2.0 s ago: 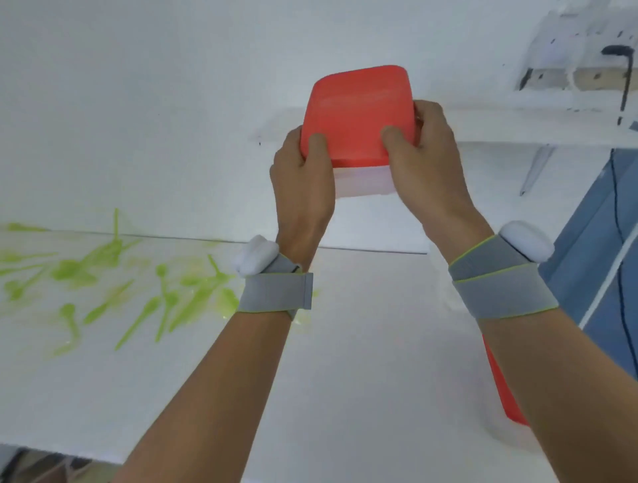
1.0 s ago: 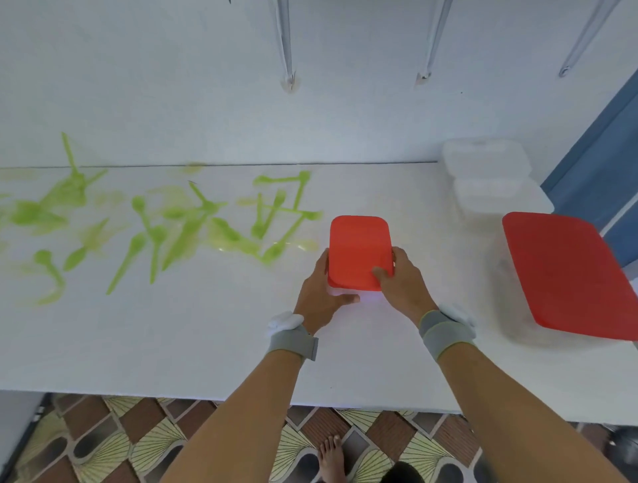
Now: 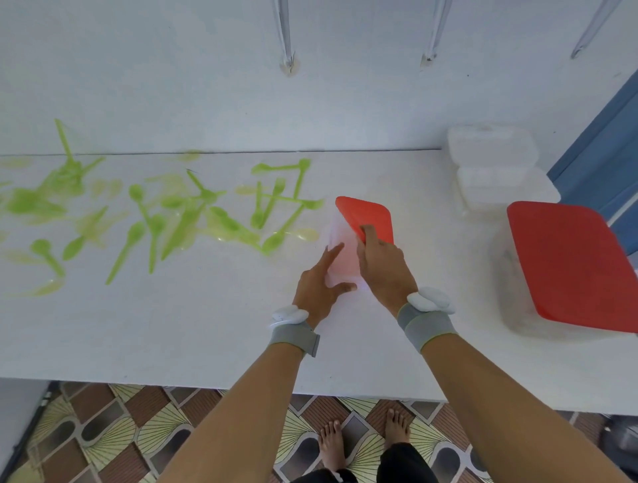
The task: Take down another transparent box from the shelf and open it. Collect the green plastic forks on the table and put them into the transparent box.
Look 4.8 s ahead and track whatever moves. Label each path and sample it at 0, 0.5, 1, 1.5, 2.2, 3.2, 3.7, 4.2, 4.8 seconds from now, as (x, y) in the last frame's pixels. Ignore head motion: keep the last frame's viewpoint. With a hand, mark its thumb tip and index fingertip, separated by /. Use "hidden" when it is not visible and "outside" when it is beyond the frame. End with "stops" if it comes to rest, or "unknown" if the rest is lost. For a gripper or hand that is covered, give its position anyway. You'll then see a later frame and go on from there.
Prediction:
small red lid: (367, 225) (417, 236) (413, 254) stops
bunch of green plastic cutlery: hidden hidden hidden hidden hidden (283, 233) (274, 231) (267, 232) (273, 226)
green plastic spoon: (233, 235) (233, 235) (233, 235) (233, 235) hidden (245, 241) (247, 250) (263, 234) hidden
left hand: (354, 285)/(338, 240) (355, 283)/(342, 253) (354, 286)/(321, 240) (339, 291)/(322, 243) (267, 241)/(259, 238) (232, 214)/(223, 215) (224, 223)/(222, 225) (244, 204)/(245, 206) (231, 199)/(227, 202)
right hand: (360, 239)/(362, 229) (440, 250)/(445, 244) (420, 281)/(434, 258) (390, 264)/(390, 242) (299, 213)/(291, 212) (280, 224)/(272, 215) (266, 216)/(260, 212) (266, 209)/(253, 210) (265, 207)/(259, 208)

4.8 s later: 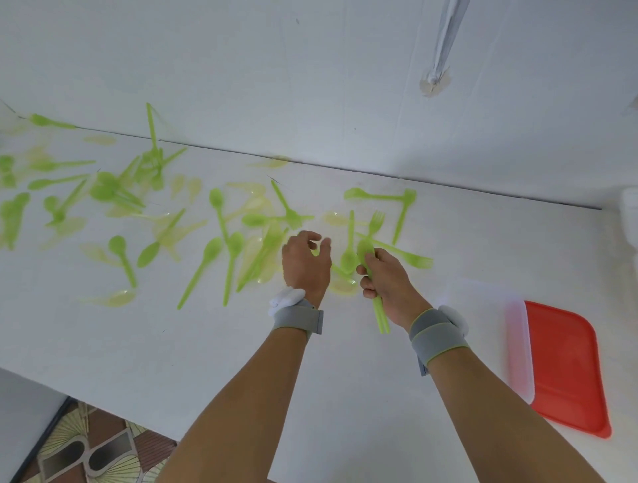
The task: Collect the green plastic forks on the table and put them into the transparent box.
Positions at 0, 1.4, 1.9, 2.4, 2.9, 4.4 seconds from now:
bunch of green plastic cutlery: (374, 284) (370, 283) (380, 276) (388, 271) (389, 278) (309, 281)
green plastic spoon: (334, 266) (357, 279) hidden hidden hidden hidden
green plastic spoon: (350, 245) (350, 245) (350, 245) (347, 245) (328, 243) hidden
left hand: (326, 238)/(321, 239) (356, 237)/(359, 237) (353, 229)/(350, 231) (332, 246)/(332, 248) (295, 227)/(310, 209) (230, 251)/(230, 244)
right hand: (367, 257)/(360, 258) (372, 244)/(356, 254) (380, 234)/(365, 245) (391, 228)/(378, 241) (388, 240)/(376, 244) (308, 242)/(286, 256)

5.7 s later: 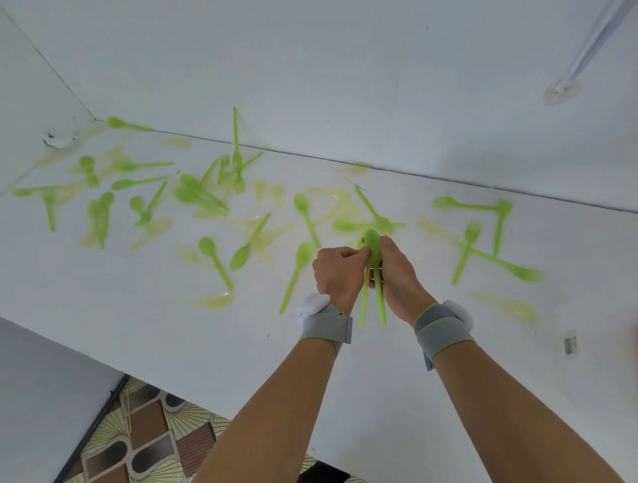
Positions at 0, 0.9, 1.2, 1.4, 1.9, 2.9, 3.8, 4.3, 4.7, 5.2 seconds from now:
bunch of green plastic cutlery: (378, 276) (403, 258) (411, 254) (426, 247) (395, 271) (357, 280) (333, 276) (346, 256) (343, 237) (342, 235)
green plastic spoon: (362, 226) (364, 227) (367, 210) (366, 209) (394, 268) hidden hidden hidden hidden hidden
green plastic spoon: (297, 273) (297, 273) (297, 273) (297, 273) (297, 273) (305, 263) (331, 275) hidden hidden hidden
green plastic spoon: (307, 217) (307, 217) (307, 217) (307, 217) (307, 217) (307, 217) (307, 217) (307, 217) (307, 220) (322, 225)
left hand: (365, 251)/(369, 262) (339, 228)/(333, 226) (337, 204)/(339, 204) (341, 187)/(344, 186) (382, 229)/(385, 228) (299, 253)/(299, 250) (322, 247)/(319, 257) (304, 213)/(299, 214) (298, 204)/(293, 196) (307, 199)/(309, 199)
right hand: (383, 241)/(360, 248) (409, 221)/(390, 229) (418, 219)/(404, 226) (435, 216)/(425, 221) (397, 237)/(386, 243) (353, 240)/(342, 248) (335, 238)/(318, 250) (347, 225)/(337, 231) (343, 208)/(335, 213) (342, 203)/(333, 211)

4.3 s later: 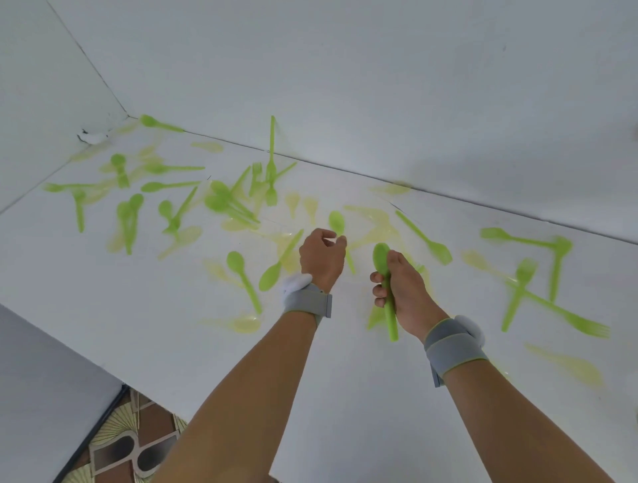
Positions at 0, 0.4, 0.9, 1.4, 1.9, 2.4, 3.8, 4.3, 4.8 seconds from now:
bunch of green plastic cutlery: (387, 290) (383, 267) (382, 264) (348, 276) (325, 274) (317, 273) (288, 274) (284, 272) (280, 274)
green plastic spoon: (343, 237) (340, 239) (359, 249) (347, 274) hidden hidden hidden hidden hidden
green plastic spoon: (279, 264) (279, 264) (279, 264) (279, 264) (279, 264) (268, 248) (284, 270) hidden hidden
left hand: (342, 236)/(336, 236) (333, 223)/(328, 213) (346, 222)/(348, 221) (329, 238)/(330, 239) (283, 249)/(278, 246) (262, 251)/(262, 250) (270, 237)/(269, 231) (240, 249)/(230, 246) (227, 243)/(230, 241)
right hand: (391, 255)/(380, 261) (385, 234)/(377, 239) (384, 229)/(373, 237) (348, 237)/(329, 249) (325, 237)/(315, 244) (318, 238)/(308, 244) (284, 239)/(271, 247) (279, 240)/(272, 247) (277, 241)/(268, 247)

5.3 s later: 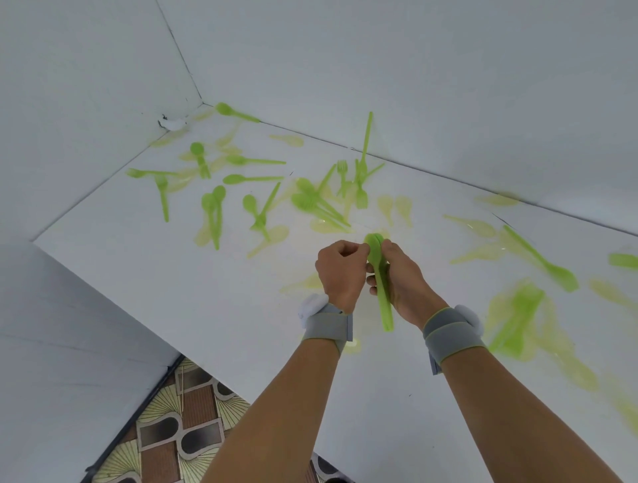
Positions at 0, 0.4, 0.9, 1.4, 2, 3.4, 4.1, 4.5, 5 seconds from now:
bunch of green plastic cutlery: (381, 281) (370, 256) (346, 220) (344, 217) (345, 219) (331, 219) (347, 214) (354, 217) (357, 219)
green plastic spoon: (316, 210) (316, 210) (312, 212) (299, 205) (295, 192) (332, 222) hidden hidden hidden
green plastic spoon: (319, 199) (319, 199) (319, 199) (319, 199) (319, 199) hidden (317, 192) (315, 186) (313, 185)
left hand: (363, 247)/(365, 252) (356, 225)/(355, 233) (295, 194)/(287, 194) (281, 175)/(284, 171) (278, 163)/(284, 158) (323, 184)/(317, 186) (295, 175)/(299, 174) (297, 169)/(298, 168) (292, 173)/(300, 166)
right hand: (383, 243)/(367, 251) (368, 223)/(356, 225) (341, 190)/(336, 192) (337, 187)/(333, 189) (337, 188)/(335, 189) (327, 189)/(318, 192) (341, 187)/(338, 187) (348, 189)/(345, 188) (351, 191)/(349, 190)

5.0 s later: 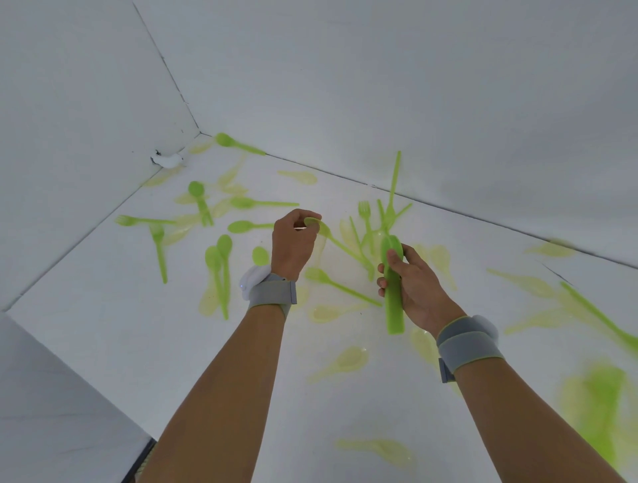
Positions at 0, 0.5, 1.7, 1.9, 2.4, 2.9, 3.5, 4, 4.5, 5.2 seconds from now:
bunch of green plastic cutlery: (393, 284) (394, 283) (328, 313) (314, 301) (302, 280) (293, 275) (295, 284) (282, 256) (287, 245) (336, 261)
green plastic spoon: (337, 241) (337, 241) (328, 308) hidden hidden hidden hidden hidden hidden hidden
green plastic spoon: (263, 262) (263, 262) (263, 262) (263, 262) (269, 269) (265, 246) (292, 281) hidden hidden hidden
green plastic spoon: (253, 226) (253, 226) (253, 226) (253, 226) (253, 226) (253, 226) (253, 226) (255, 225) (254, 194) (262, 259)
left hand: (312, 227)/(321, 220) (305, 220)/(324, 215) (313, 269)/(314, 271) (294, 257)/(291, 269) (268, 250)/(253, 249) (253, 232)/(256, 231) (283, 249)/(285, 253) (236, 229)/(238, 217) (229, 212)/(231, 204) (237, 218)/(246, 222)
right hand: (385, 251)/(381, 248) (386, 249)/(383, 247) (317, 278)/(308, 269) (301, 268)/(294, 262) (294, 248)/(291, 246) (287, 241)/(284, 238) (287, 249)/(283, 246) (273, 224)/(274, 225) (279, 214)/(280, 215) (326, 230)/(330, 223)

